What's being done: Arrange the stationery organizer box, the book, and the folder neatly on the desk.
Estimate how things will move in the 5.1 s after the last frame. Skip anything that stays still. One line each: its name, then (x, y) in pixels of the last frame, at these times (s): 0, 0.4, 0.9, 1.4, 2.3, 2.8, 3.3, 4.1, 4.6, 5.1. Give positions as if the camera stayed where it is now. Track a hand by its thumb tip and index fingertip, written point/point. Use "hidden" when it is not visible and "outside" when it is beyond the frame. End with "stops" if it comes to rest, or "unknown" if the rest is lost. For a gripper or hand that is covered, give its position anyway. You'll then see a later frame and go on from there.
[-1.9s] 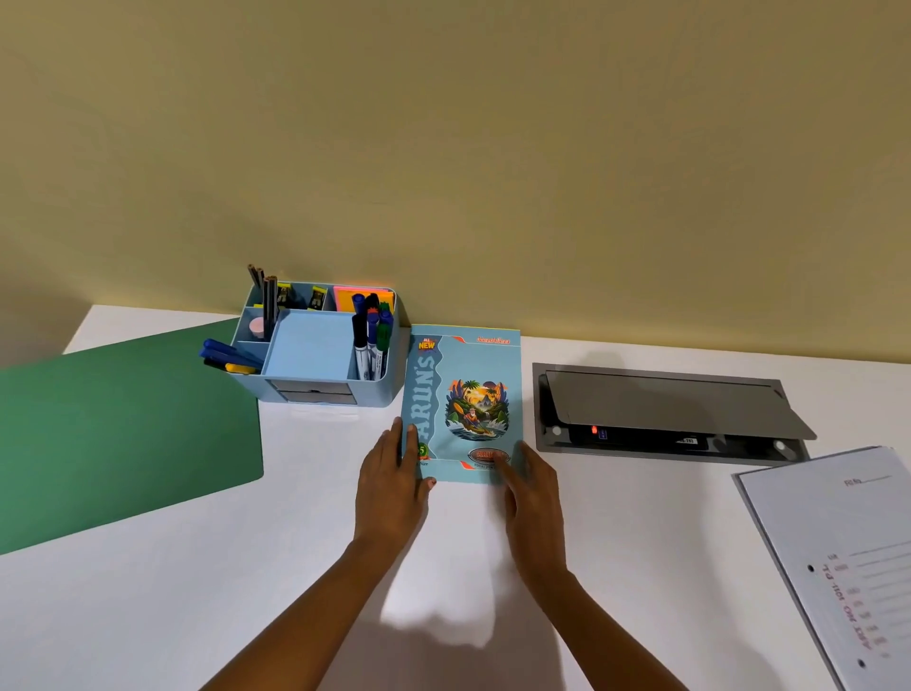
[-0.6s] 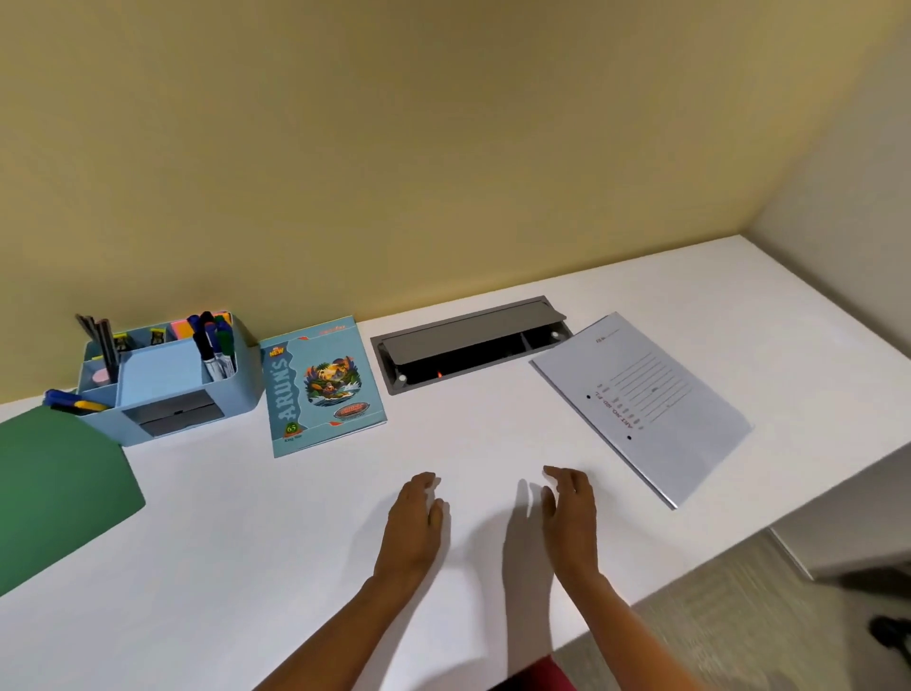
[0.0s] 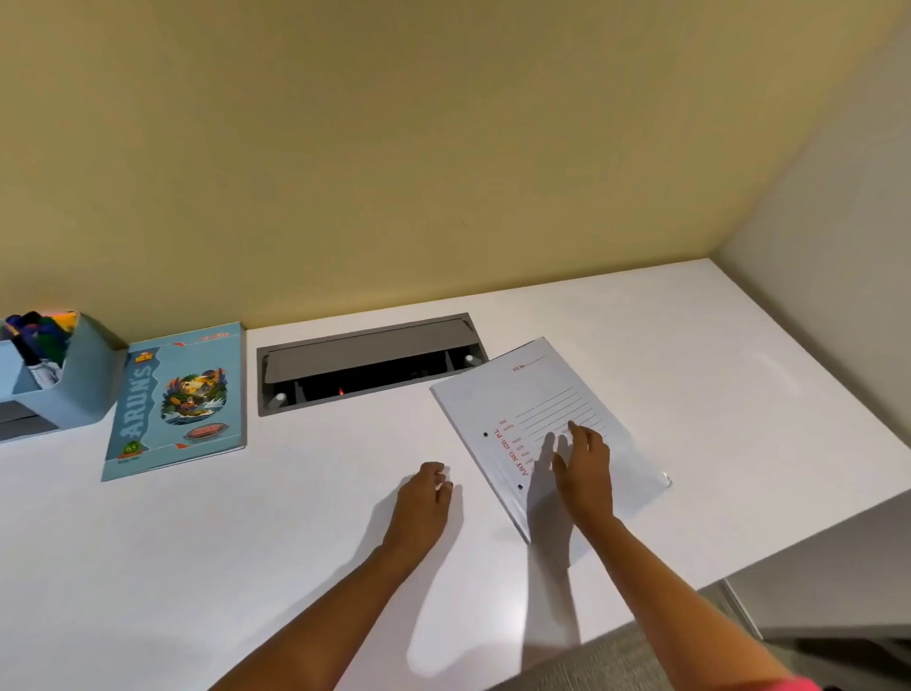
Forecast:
white file folder with red print: (544, 435) (537, 446) (525, 447) (473, 395) (566, 344) (540, 367) (533, 369) (541, 332) stops
left hand: (443, 483)/(442, 469) (497, 483)/(489, 475) (497, 483)/(478, 458) (395, 436)/(388, 419) (521, 386)/(514, 374) (515, 397)/(504, 383) (507, 395)/(492, 378) (271, 473)/(263, 468) outside outside
right hand: (555, 458)/(571, 429) (599, 454)/(626, 438) (595, 463)/(615, 455) (549, 440)/(558, 408) (647, 391)/(644, 380) (638, 378)/(624, 372) (616, 375)/(619, 356) (316, 440)/(316, 421) outside outside

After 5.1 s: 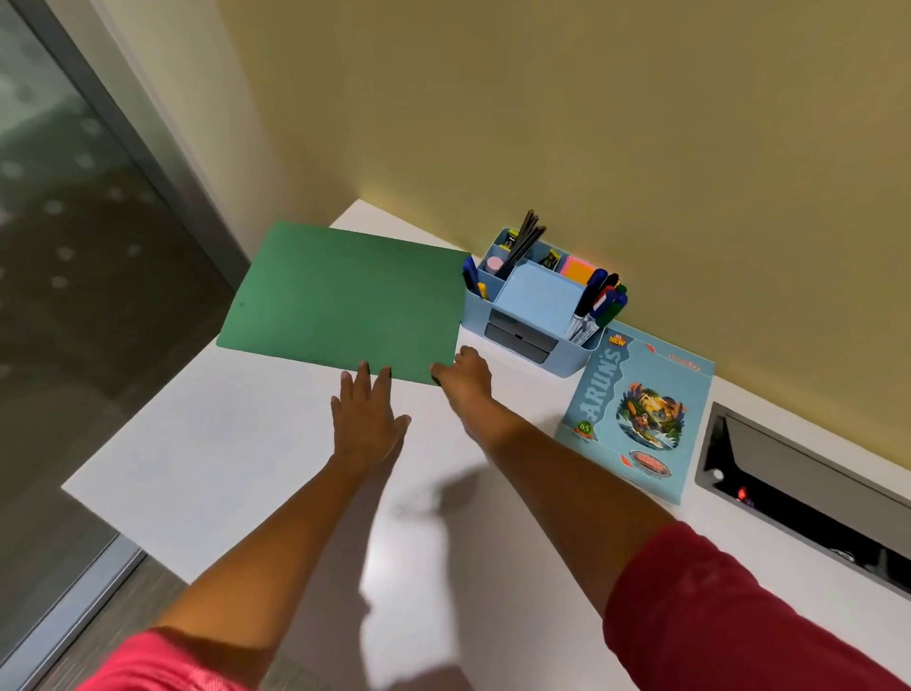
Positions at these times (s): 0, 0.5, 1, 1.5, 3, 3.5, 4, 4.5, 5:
green file folder: (353, 299) (348, 300) (353, 291) (313, 296) (606, 389) outside outside outside outside
left hand: (407, 418)/(382, 369) (391, 395)/(373, 362) (310, 371)/(314, 358) (208, 320)/(316, 320) (610, 596)/(591, 517) (862, 589)/(839, 520) outside outside outside
right hand: (429, 368)/(448, 362) (418, 344)/(425, 344) (412, 371)/(408, 356) (471, 432)/(465, 423) (799, 568)/(826, 543) outside outside outside outside

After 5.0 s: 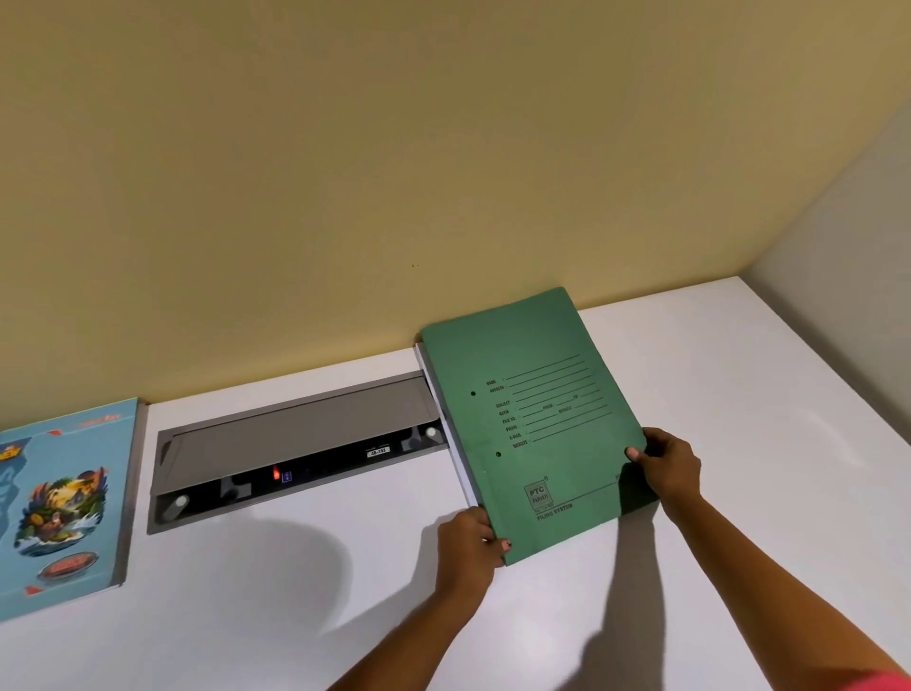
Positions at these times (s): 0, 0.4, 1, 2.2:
left hand: (504, 548)/(506, 527) (498, 548)/(488, 537) (474, 526)/(473, 517) (481, 535)/(479, 533)
right hand: (629, 453)/(635, 432) (625, 459)/(625, 436) (626, 465)/(617, 423) (618, 500)/(640, 508)

